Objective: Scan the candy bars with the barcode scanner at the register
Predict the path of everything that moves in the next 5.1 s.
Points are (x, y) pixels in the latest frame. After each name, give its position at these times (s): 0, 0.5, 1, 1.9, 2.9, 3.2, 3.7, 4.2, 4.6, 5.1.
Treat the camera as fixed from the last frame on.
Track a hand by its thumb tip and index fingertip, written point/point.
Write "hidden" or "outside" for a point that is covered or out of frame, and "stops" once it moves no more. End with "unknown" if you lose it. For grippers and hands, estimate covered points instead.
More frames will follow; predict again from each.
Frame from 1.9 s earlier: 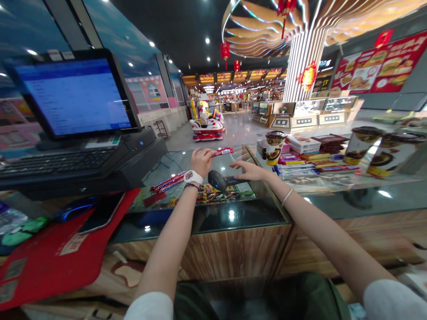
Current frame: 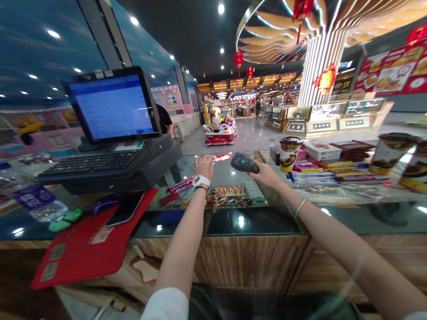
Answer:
black handheld barcode scanner: (247, 164) (245, 165) (237, 178) stops
long red candy bar: (216, 160) (216, 159) (220, 156) (248, 162) (350, 175) (364, 172) (359, 175) (362, 173) (357, 178) (357, 178)
left hand: (212, 163)/(217, 159) (213, 162)/(218, 158) (216, 159)/(221, 156) (242, 165)/(247, 162) (337, 178)/(342, 176) (355, 178)/(358, 179) (358, 183)/(360, 183) (362, 186)/(362, 180) (362, 186)/(360, 180) (361, 186)/(357, 176)
right hand: (247, 173)/(247, 166) (245, 174)/(246, 167) (242, 186)/(238, 176) (265, 167)/(260, 161) (375, 177)/(364, 171) (388, 178)/(379, 173) (385, 182)/(371, 174) (370, 185)/(366, 172) stops

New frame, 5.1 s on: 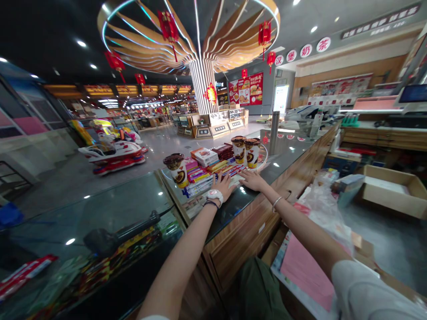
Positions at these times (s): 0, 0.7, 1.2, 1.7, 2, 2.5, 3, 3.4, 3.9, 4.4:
long red candy bar: (23, 273) (23, 273) (23, 273) (23, 273) (17, 308) (25, 305) (26, 304) (48, 273) (118, 217) (139, 199)
left hand: (235, 185)/(233, 177) (191, 206)/(192, 193) (104, 267)/(105, 246) (21, 315)/(23, 294) outside/(6, 308) outside/(17, 313) outside/(12, 312) outside/(27, 280) (74, 252)/(93, 228) (123, 214)/(127, 202)
right hand: (239, 181)/(237, 173) (203, 198)/(198, 185) (126, 256)/(112, 237) (54, 303)/(22, 293) (44, 307)/(13, 298) (47, 308)/(28, 296) (43, 307)/(11, 308) (65, 273)/(31, 273) (121, 221)/(114, 217) (139, 204)/(136, 201)

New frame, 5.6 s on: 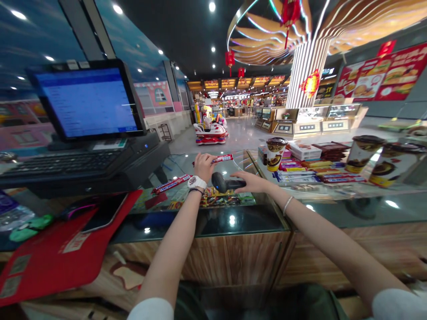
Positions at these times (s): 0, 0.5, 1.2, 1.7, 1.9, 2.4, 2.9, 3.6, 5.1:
black handheld barcode scanner: (225, 184) (227, 185) (227, 185) (227, 185) (227, 185) (225, 184) (231, 171) (241, 162) (230, 184)
long red candy bar: (215, 160) (223, 161) (231, 163) (230, 161) (223, 159) (219, 160) (210, 157) (207, 161) (209, 162)
left hand: (215, 162)/(218, 159) (222, 163)/(225, 161) (230, 164)/(232, 165) (227, 164)/(229, 163) (222, 162)/(224, 160) (219, 163)/(222, 161) (210, 160)/(212, 157) (207, 164)/(208, 162) (209, 164)/(211, 161)
right hand: (234, 192)/(229, 178) (239, 163)/(241, 164) (246, 157)/(247, 163) (250, 154)/(246, 160) (243, 162)/(241, 161) (234, 192)/(227, 180) (237, 183)/(231, 171) (240, 171)/(241, 166) (240, 184)/(227, 177)

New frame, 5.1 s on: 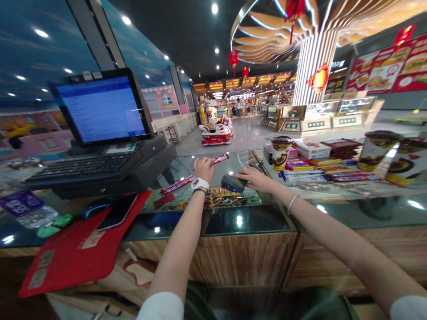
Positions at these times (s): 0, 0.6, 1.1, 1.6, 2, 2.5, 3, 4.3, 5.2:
long red candy bar: (213, 162) (221, 161) (235, 162) (266, 164) (313, 163) (358, 175) (355, 181) (355, 175) (359, 182)
left hand: (214, 164)/(216, 162) (221, 164)/(224, 160) (233, 165)/(235, 163) (258, 169)/(262, 166) (296, 177)/(303, 175) (347, 178)/(346, 182) (350, 181)/(350, 183) (347, 183)/(354, 176) (307, 188)/(309, 175)
right hand: (245, 183)/(232, 177) (237, 189)/(227, 178) (246, 167)/(240, 160) (275, 167)/(270, 167) (327, 172)/(318, 170) (372, 178)/(364, 175) (367, 182)/(357, 172) (366, 181)/(365, 172) (322, 181)/(318, 165)

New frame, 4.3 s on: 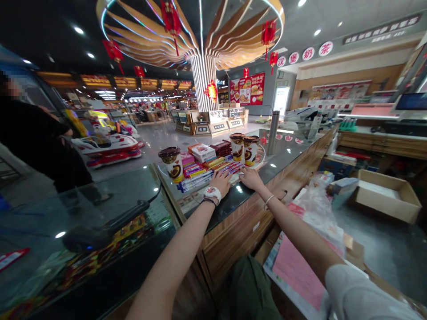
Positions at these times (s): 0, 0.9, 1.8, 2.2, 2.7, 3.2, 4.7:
long red candy bar: (9, 260) (9, 260) (9, 260) (9, 260) outside outside (103, 205)
left hand: (230, 182)/(233, 175) (200, 203)/(201, 188) (3, 295)/(10, 272) outside outside outside/(2, 296) (85, 217)/(99, 204)
right hand: (240, 176)/(239, 169) (212, 190)/(207, 176) (61, 280)/(31, 265) (16, 299)/outside (38, 285)/(15, 276) (30, 287)/(2, 282) (107, 206)/(109, 197)

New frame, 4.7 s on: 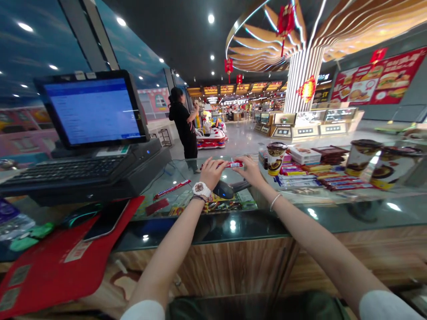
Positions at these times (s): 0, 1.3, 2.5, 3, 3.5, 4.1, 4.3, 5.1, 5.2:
black handheld barcode scanner: (228, 189) (228, 189) (228, 189) (228, 189) (228, 189) (243, 160) (246, 160) (238, 169) (238, 169)
long red candy bar: (226, 165) (226, 168) (225, 168) (221, 167) (217, 167) (214, 166) (210, 167) stops
left hand: (222, 168)/(228, 163) (222, 170)/(227, 167) (222, 171)/(227, 167) (218, 169)/(221, 166) (215, 171)/(218, 168) (211, 169)/(214, 167) (209, 170)/(211, 167) stops
right hand: (233, 166)/(233, 161) (237, 164)/(239, 166) (236, 166)/(241, 170) (242, 173)/(238, 170) (239, 194)/(228, 185) (245, 173)/(241, 163) (245, 170)/(244, 164) (239, 177)/(241, 173) (239, 177)/(241, 173)

